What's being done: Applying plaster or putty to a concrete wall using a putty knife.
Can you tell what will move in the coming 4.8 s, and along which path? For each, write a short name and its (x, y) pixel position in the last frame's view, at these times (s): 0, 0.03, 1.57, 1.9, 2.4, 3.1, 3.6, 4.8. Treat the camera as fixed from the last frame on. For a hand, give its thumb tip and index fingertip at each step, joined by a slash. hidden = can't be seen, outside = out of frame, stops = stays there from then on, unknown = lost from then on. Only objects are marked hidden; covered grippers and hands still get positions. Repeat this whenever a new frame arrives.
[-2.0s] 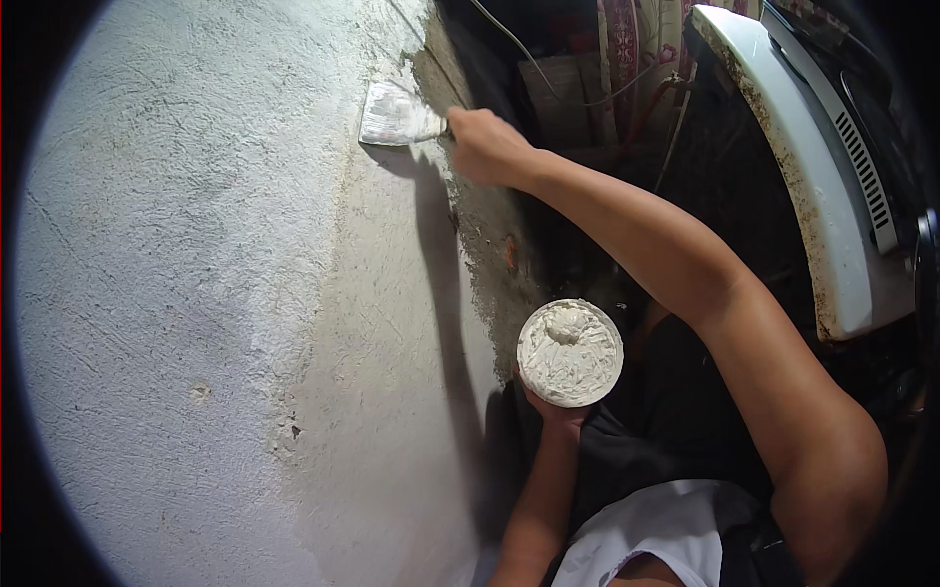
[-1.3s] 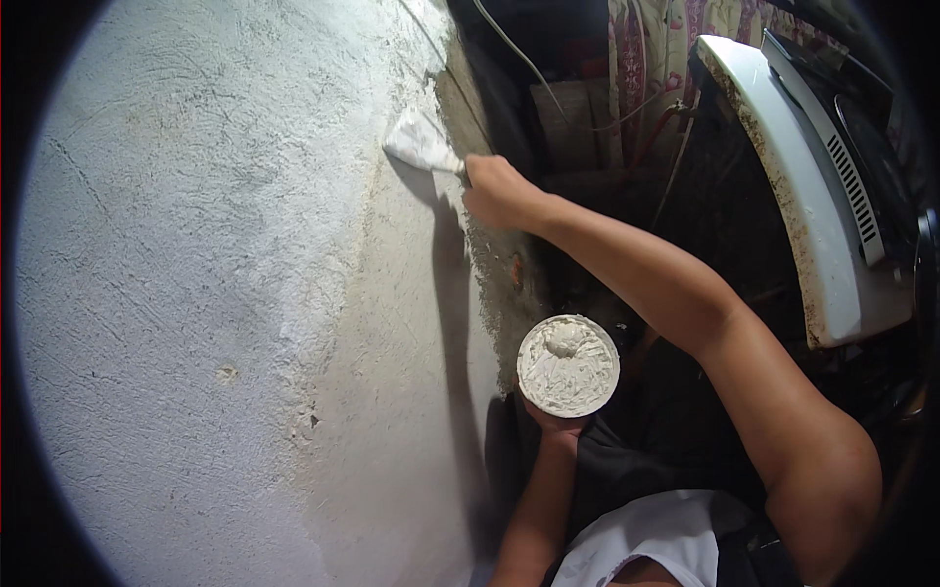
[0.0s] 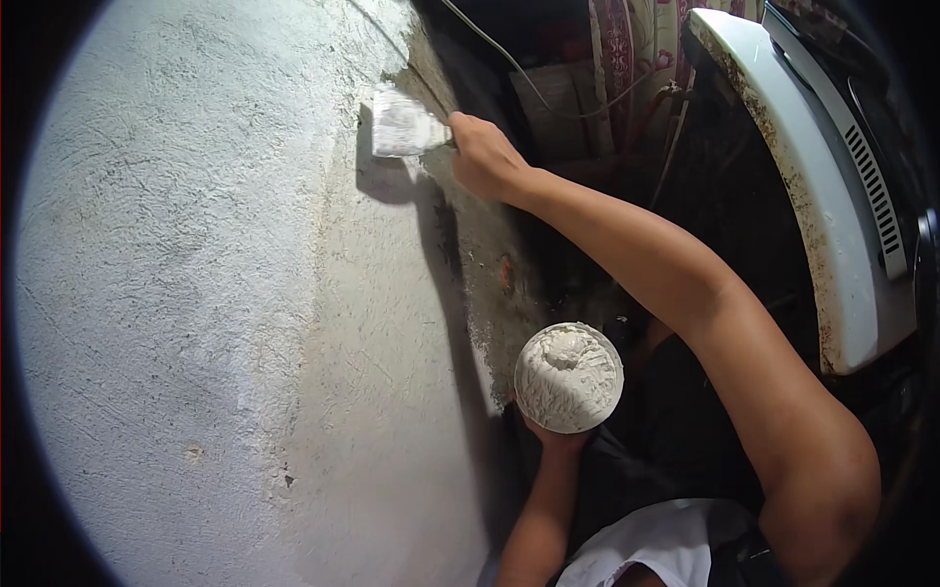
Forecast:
metal putty knife with black handle: (410, 126) (401, 132) (392, 90) (434, 157) (373, 119) (540, 169) (641, 329) (617, 368)
right hand: (470, 149)/(468, 143) (465, 149)/(462, 144) (468, 130)/(466, 126) (487, 183)/(487, 177) (444, 136)/(442, 126) (571, 230)/(553, 222) (663, 389)/(651, 371) (660, 394)/(664, 382)

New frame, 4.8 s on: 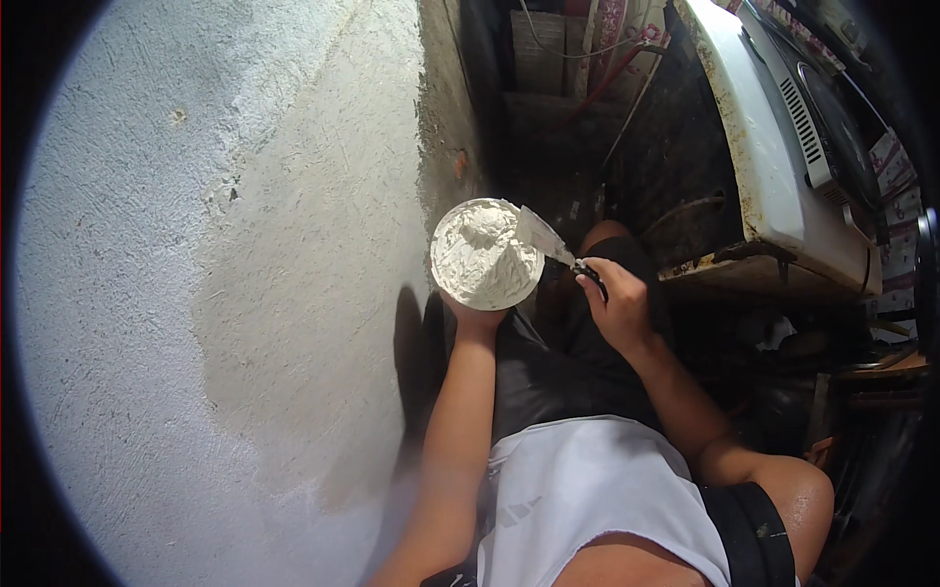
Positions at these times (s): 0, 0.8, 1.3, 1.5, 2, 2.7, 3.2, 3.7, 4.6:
metal putty knife with black handle: (548, 239) (548, 260) (552, 225) (541, 233) (525, 249) (542, 235) (545, 227) (533, 222) (422, 39)
round tub of white putty: (486, 254) (498, 254) (504, 259) (505, 258) (503, 259) (518, 271) (518, 267) (481, 262) (500, 265)
left hand: (434, 257)/(472, 221) (439, 253)/(483, 223) (441, 254)/(487, 225) (444, 254)/(488, 225) (445, 252)/(489, 226) (464, 249)/(511, 232) (463, 249)/(510, 230) (432, 262)/(470, 228) (442, 265)/(486, 242)
right hand: (586, 274)/(591, 262) (586, 287)/(592, 270) (594, 263)/(600, 243) (584, 268)/(591, 249) (566, 283)/(569, 263) (586, 262)/(581, 255) (601, 255)/(583, 258) (578, 278)/(570, 265) (459, 72)/(458, 58)

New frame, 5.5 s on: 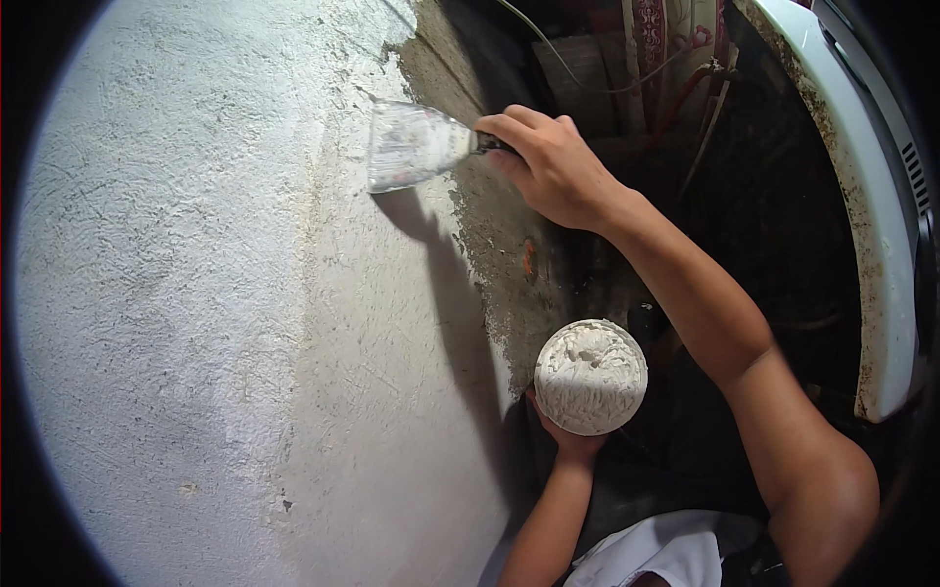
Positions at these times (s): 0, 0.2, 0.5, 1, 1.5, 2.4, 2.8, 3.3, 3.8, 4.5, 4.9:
metal putty knife with black handle: (423, 144) (416, 122) (413, 124) (407, 96) (478, 84) (419, 102) (479, 104) (463, 100) (423, 96) (434, 108) (474, 94)
right hand: (492, 155)/(482, 129) (492, 136)/(480, 109) (490, 137)/(480, 113) (479, 103)/(462, 76) (530, 119)/(506, 119) (470, 111)/(473, 96) (523, 116)/(520, 106) (515, 99)/(512, 96) (476, 92)/(473, 87) (482, 112)/(478, 97) (517, 101)/(519, 91)

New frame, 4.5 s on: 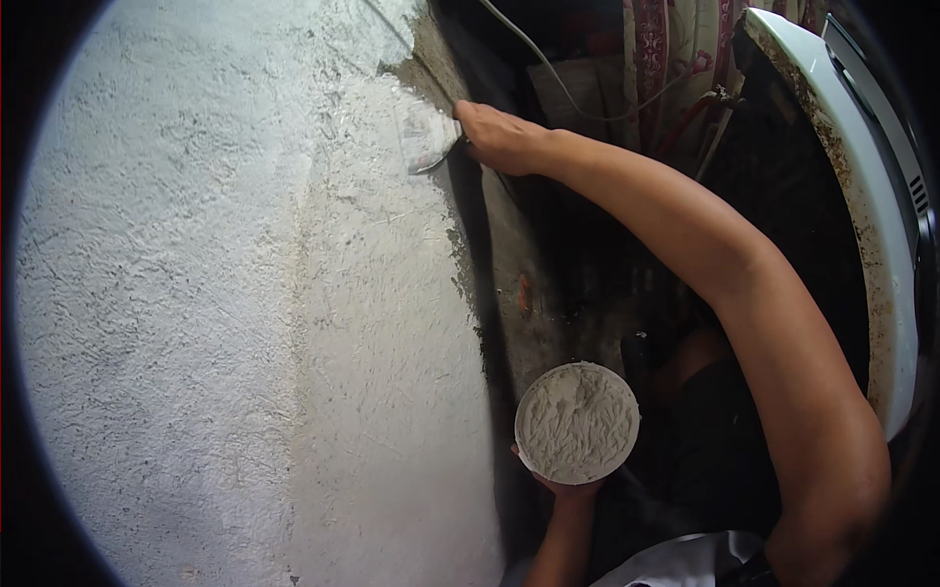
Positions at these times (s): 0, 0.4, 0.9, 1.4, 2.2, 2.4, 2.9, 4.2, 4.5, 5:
metal putty knife with black handle: (430, 136) (472, 122) (470, 142) (455, 139) (461, 122) (461, 89) (476, 136) (455, 136) (449, 139) (476, 148)
right hand: (481, 141)/(477, 125) (517, 130)/(518, 119) (521, 139)/(520, 133) (502, 144)/(500, 139) (521, 131)/(520, 123) (508, 133)/(507, 125) (522, 151)/(519, 146) (507, 146)/(505, 141) (509, 148)/(507, 141) (527, 156)/(526, 151)

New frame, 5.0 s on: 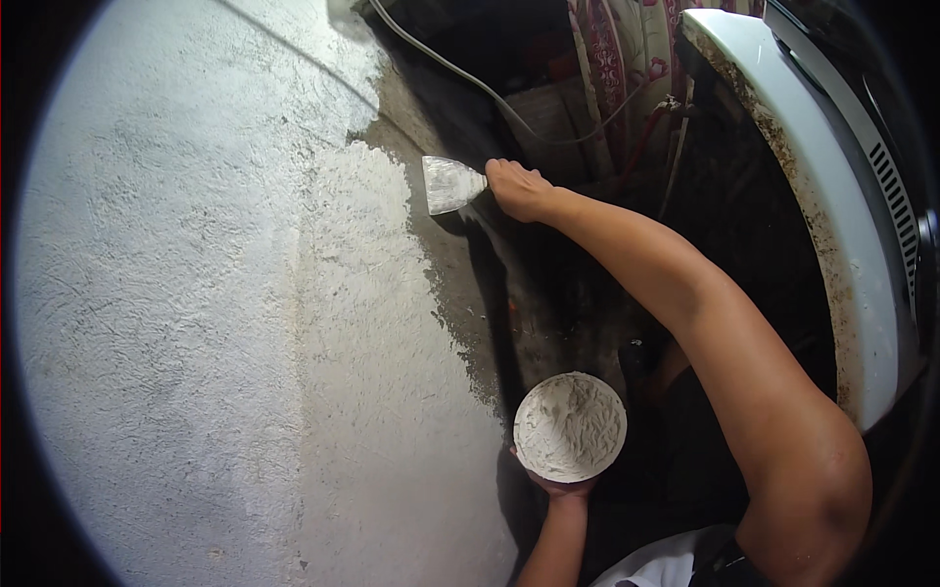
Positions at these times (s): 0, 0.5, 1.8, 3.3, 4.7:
metal putty knife with black handle: (454, 183) (456, 191) (602, 332) (619, 385) (627, 362)
right hand: (502, 186)/(501, 181) (500, 200)/(498, 195) (640, 356)/(632, 346) (660, 410)/(654, 395) (661, 393)/(657, 378)

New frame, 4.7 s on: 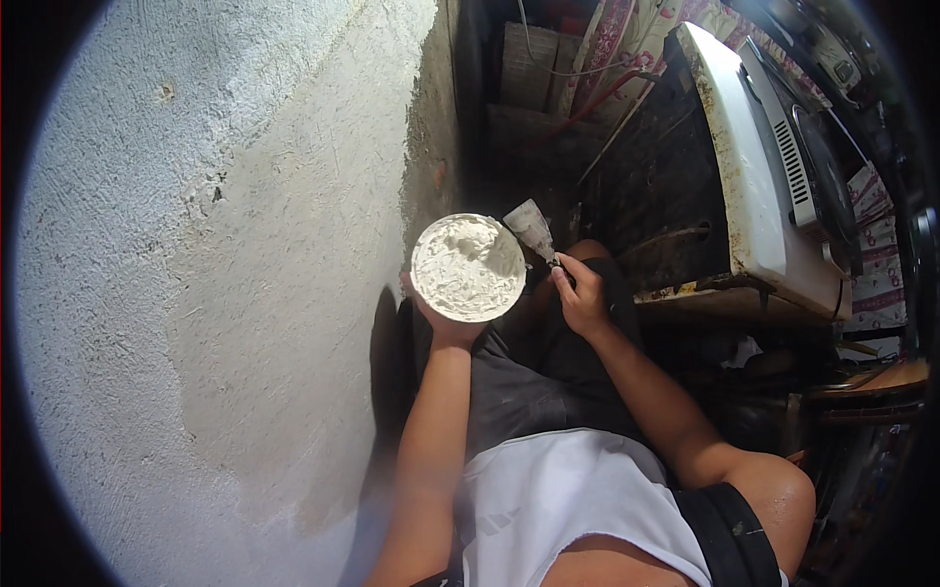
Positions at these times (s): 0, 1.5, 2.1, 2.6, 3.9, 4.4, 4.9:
metal putty knife with black handle: (533, 232) (535, 233) (535, 233) (559, 247) (559, 235) (558, 236) (549, 189)
round tub of white putty: (468, 267) hidden (471, 270) (468, 269) (478, 277) (458, 275) (414, 296)
right hand: (557, 270)/(555, 257) (563, 268)/(559, 253) (561, 269)/(559, 256) (595, 287)/(599, 262) (586, 285)/(593, 254) (573, 279)/(588, 260) (565, 238)/(574, 218)

